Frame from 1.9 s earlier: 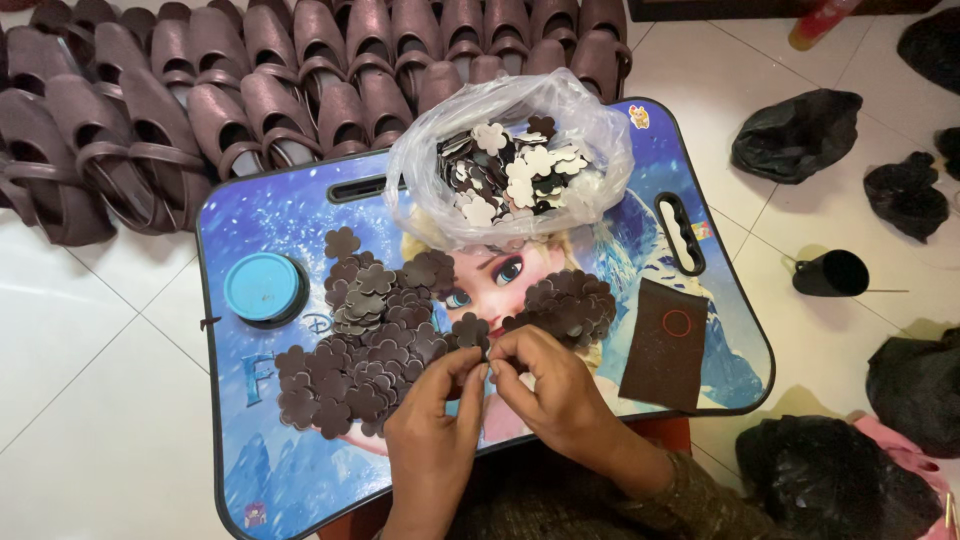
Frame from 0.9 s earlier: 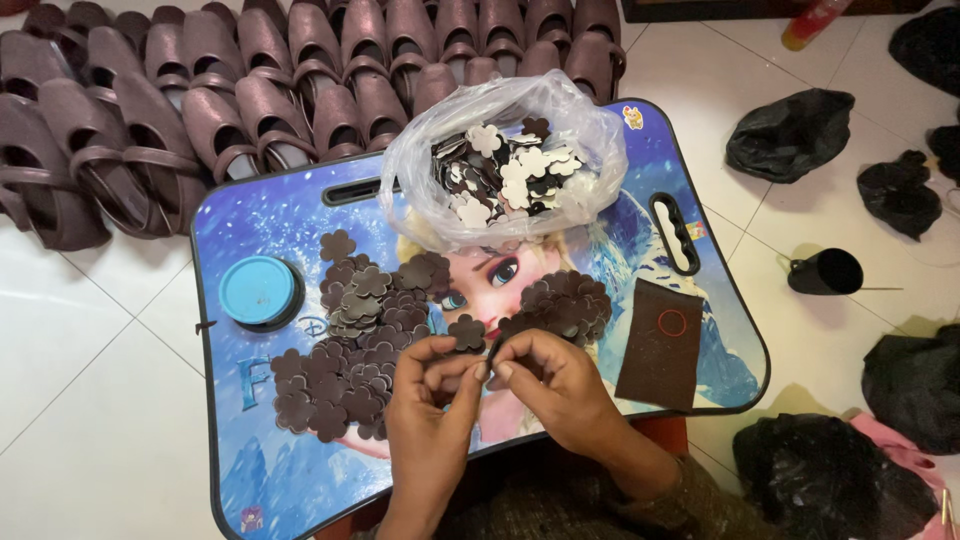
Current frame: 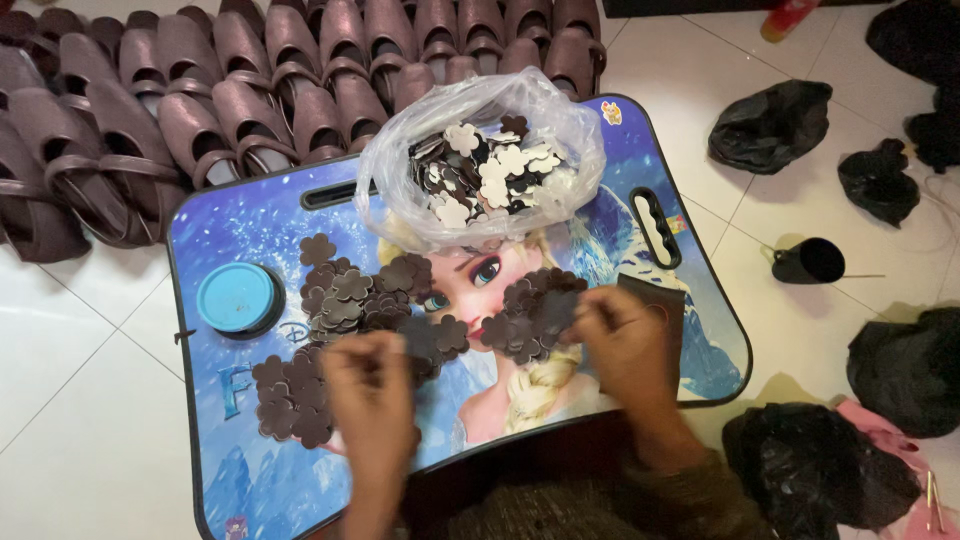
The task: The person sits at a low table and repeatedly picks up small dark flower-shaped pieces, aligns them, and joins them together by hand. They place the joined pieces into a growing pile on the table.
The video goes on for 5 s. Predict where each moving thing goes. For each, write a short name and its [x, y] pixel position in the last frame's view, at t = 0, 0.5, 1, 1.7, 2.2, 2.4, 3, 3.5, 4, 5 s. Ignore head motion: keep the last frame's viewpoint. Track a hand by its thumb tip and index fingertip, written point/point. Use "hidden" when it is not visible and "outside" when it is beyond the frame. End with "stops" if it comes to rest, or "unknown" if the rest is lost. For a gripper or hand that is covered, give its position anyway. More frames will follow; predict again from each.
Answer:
dark brown flower cutout: [557, 310] [544, 325] hidden hidden hidden hidden hidden hidden hidden hidden
dark brown flower cutout: [418, 336] [509, 338] hidden hidden hidden hidden hidden hidden hidden hidden
dark brown flower cutout: hidden hidden [492, 331] [472, 345] [481, 346] [487, 354] [488, 361] [487, 363] [540, 332] hidden
left hand: [404, 339]/[384, 338] [514, 366]/[498, 341] [439, 341]/[431, 327] [465, 374]/[461, 359] [468, 383]/[467, 369] [474, 385]/[474, 369] [480, 388]/[473, 385] [482, 391]/[482, 387] [442, 358]/[432, 354] [457, 402]/[441, 402]
right hand: [574, 314]/[570, 314] [568, 349]/[563, 322] [508, 343]/[509, 323] [488, 369]/[485, 355] [490, 371]/[491, 362] [493, 376]/[498, 370] [495, 387]/[503, 378] [504, 374]/[502, 372] [558, 346]/[557, 338] [455, 363]/[450, 342]

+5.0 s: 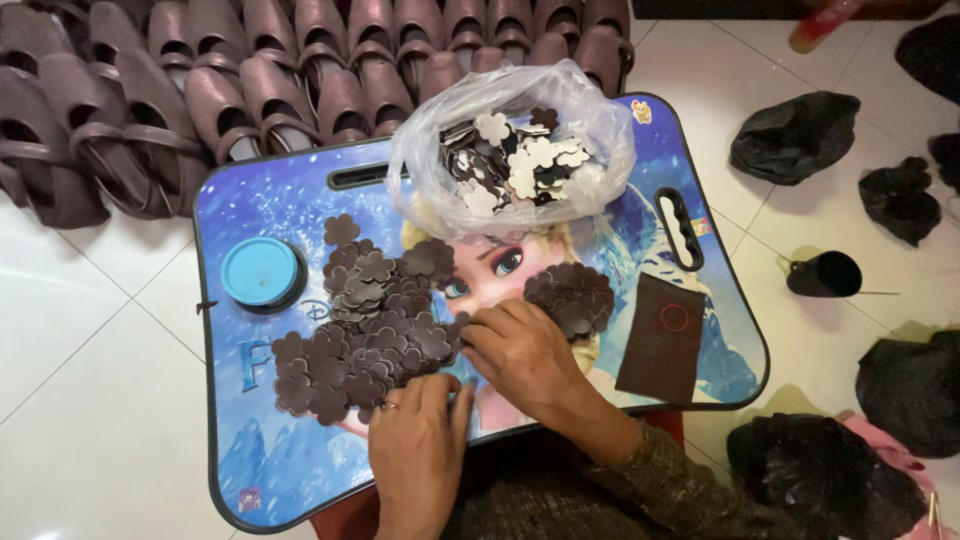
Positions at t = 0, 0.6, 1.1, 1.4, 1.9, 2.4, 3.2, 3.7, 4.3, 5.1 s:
dark brown flower cutout: [461, 326] [479, 346] [498, 357] [498, 357] [505, 359] [494, 356] [548, 319] hidden hidden hidden
dark brown flower cutout: hidden hidden hidden hidden hidden hidden hidden [436, 340] [478, 343] [493, 355]
left hand: [468, 392]/[452, 391] [479, 375]/[471, 359] [490, 382]/[486, 367] [491, 383]/[483, 374] [496, 385]/[491, 375] [493, 378]/[491, 375] [476, 366]/[463, 355] [437, 395]/[415, 401] [464, 368]/[457, 352] [483, 382]/[482, 365]
right hand: [469, 353]/[465, 332] [499, 369]/[494, 358] [507, 375]/[510, 366] [501, 378]/[510, 370] [513, 381]/[515, 375] [514, 378]/[512, 370] [566, 338]/[560, 313] [441, 359]/[445, 329] [501, 370]/[503, 359] [507, 375]/[507, 364]

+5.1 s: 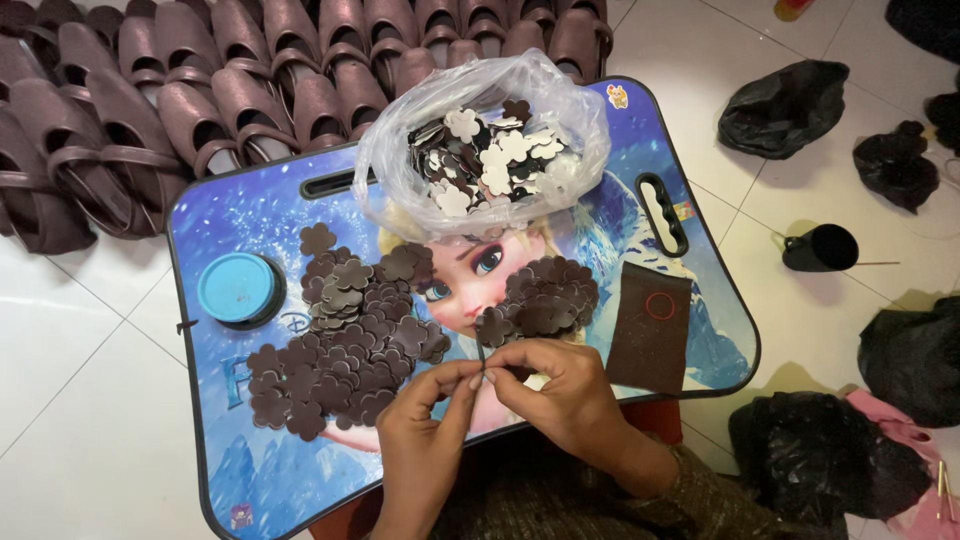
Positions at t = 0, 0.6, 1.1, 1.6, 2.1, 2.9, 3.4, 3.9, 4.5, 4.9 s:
dark brown flower cutout: [482, 354] [488, 356] [486, 351] [488, 362] [494, 365] [547, 312] hidden hidden hidden hidden
dark brown flower cutout: hidden hidden hidden hidden hidden hidden hidden [422, 336] [469, 347] [473, 350]
left hand: [474, 382]/[472, 364] [482, 380]/[477, 366] [487, 384]/[464, 370] [483, 385]/[450, 367] [486, 382]/[462, 362] [473, 334]/[461, 320] [449, 389]/[438, 381] [437, 385]/[424, 374] [463, 379]/[464, 361] [467, 377]/[465, 363]
right hand: [497, 373]/[496, 362] [493, 377]/[498, 367] [497, 378]/[503, 365] [497, 383]/[501, 372] [508, 384]/[502, 372] [570, 313]/[573, 294] [471, 347]/[461, 323] [432, 348]/[436, 329] [485, 373]/[481, 354] [487, 377]/[484, 360]

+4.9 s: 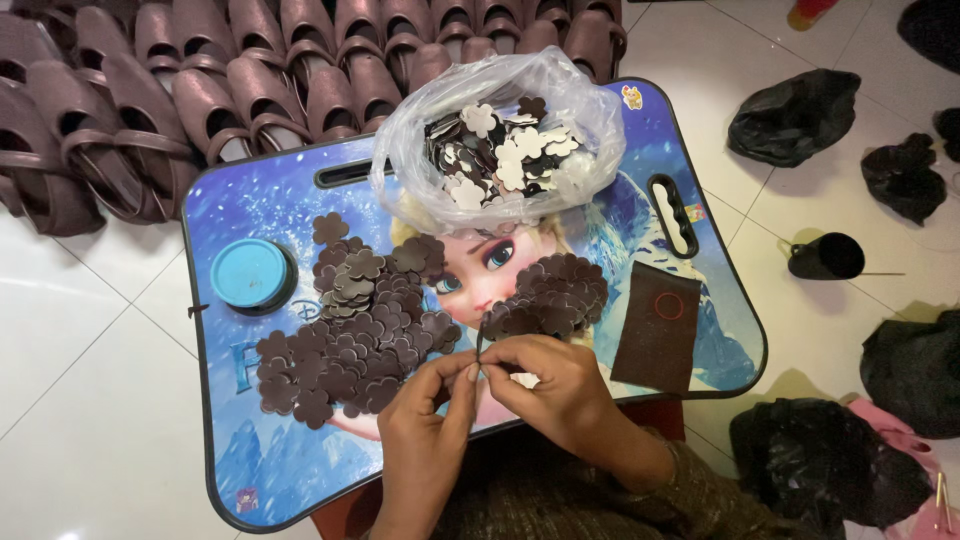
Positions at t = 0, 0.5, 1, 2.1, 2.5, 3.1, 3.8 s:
dark brown flower cutout: [480, 345] [481, 349] [486, 354] [483, 348] [508, 345] [562, 306] hidden
left hand: [474, 372]/[472, 358] [479, 375]/[472, 362] [484, 377]/[474, 368] [489, 372]/[482, 373] [486, 366]/[480, 363] [468, 337]/[463, 327] [432, 388]/[417, 377]
right hand: [493, 372]/[491, 355] [494, 371]/[492, 355] [498, 371]/[499, 362] [503, 369]/[500, 360] [522, 355]/[527, 347] [586, 322]/[587, 299] [447, 341]/[443, 310]

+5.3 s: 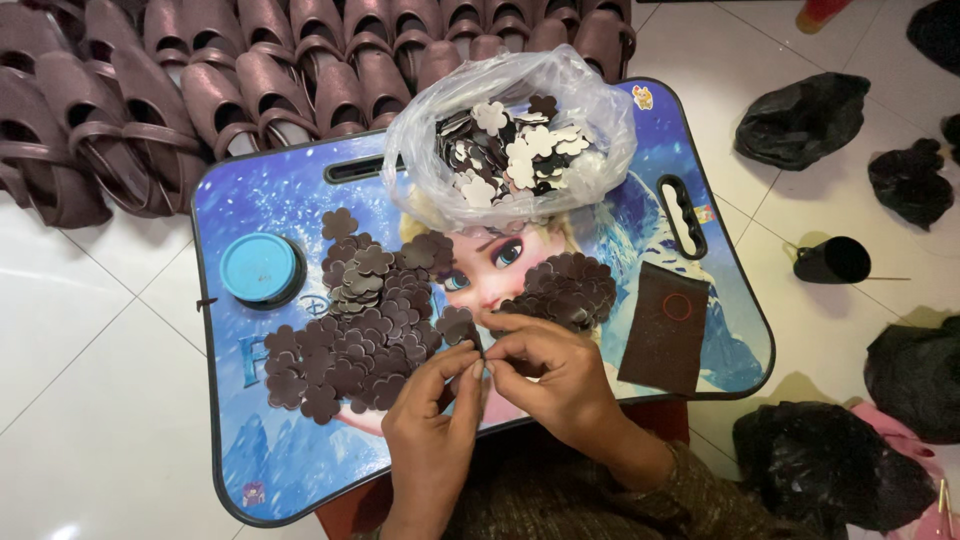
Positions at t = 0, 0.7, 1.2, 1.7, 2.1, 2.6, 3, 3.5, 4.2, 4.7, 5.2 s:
dark brown flower cutout: [478, 343] [483, 339] [496, 349] [495, 342] [588, 274] [577, 291] hidden hidden hidden hidden hidden
dark brown flower cutout: [454, 324] [454, 324] [454, 324] [454, 324] [454, 324] [454, 324] [453, 321] [459, 339] [480, 350] [486, 351] [583, 285]
left hand: [477, 369]/[470, 356] [479, 370]/[472, 358] [489, 369]/[484, 357] [498, 366]/[483, 366] [391, 338]/[377, 342] [478, 345]/[468, 327] [437, 384]/[423, 373] [456, 362]/[451, 350] [475, 378]/[471, 365] [483, 377]/[478, 367] [428, 331]/[420, 323]
right hand: [496, 366]/[493, 356] [496, 368]/[494, 350] [505, 353]/[499, 350] [508, 361]/[509, 348] [611, 289]/[610, 277] [585, 326]/[588, 307] [462, 349]/[457, 332] [477, 359]/[479, 350] [492, 371]/[492, 361] [500, 372]/[499, 363] [604, 300]/[609, 290]

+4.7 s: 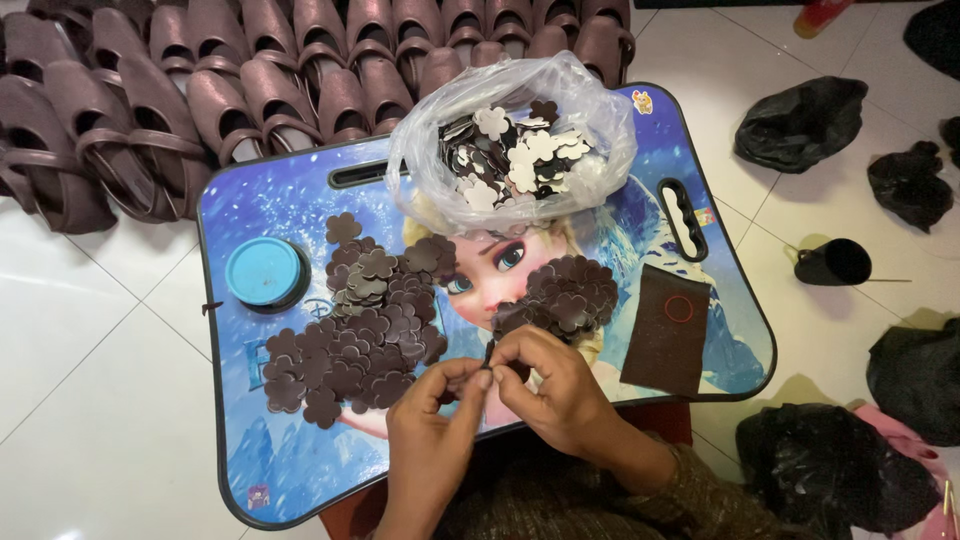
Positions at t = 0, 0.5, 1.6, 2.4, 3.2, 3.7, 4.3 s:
dark brown flower cutout: [489, 354] [584, 288] hidden hidden hidden hidden hidden
dark brown flower cutout: hidden hidden [445, 339] [481, 345] [492, 350] [502, 350] [578, 305]
left hand: [486, 380]/[481, 370] [431, 334]/[423, 326] [433, 378]/[421, 365] [482, 374]/[474, 371] [492, 371]/[489, 366] [503, 371]/[500, 362] [473, 323]/[463, 316]
right hand: [503, 375]/[502, 366] [606, 303]/[610, 293] [462, 346]/[470, 334] [501, 370]/[497, 354] [506, 359]/[502, 353] [514, 365]/[512, 361] [601, 315]/[606, 299]

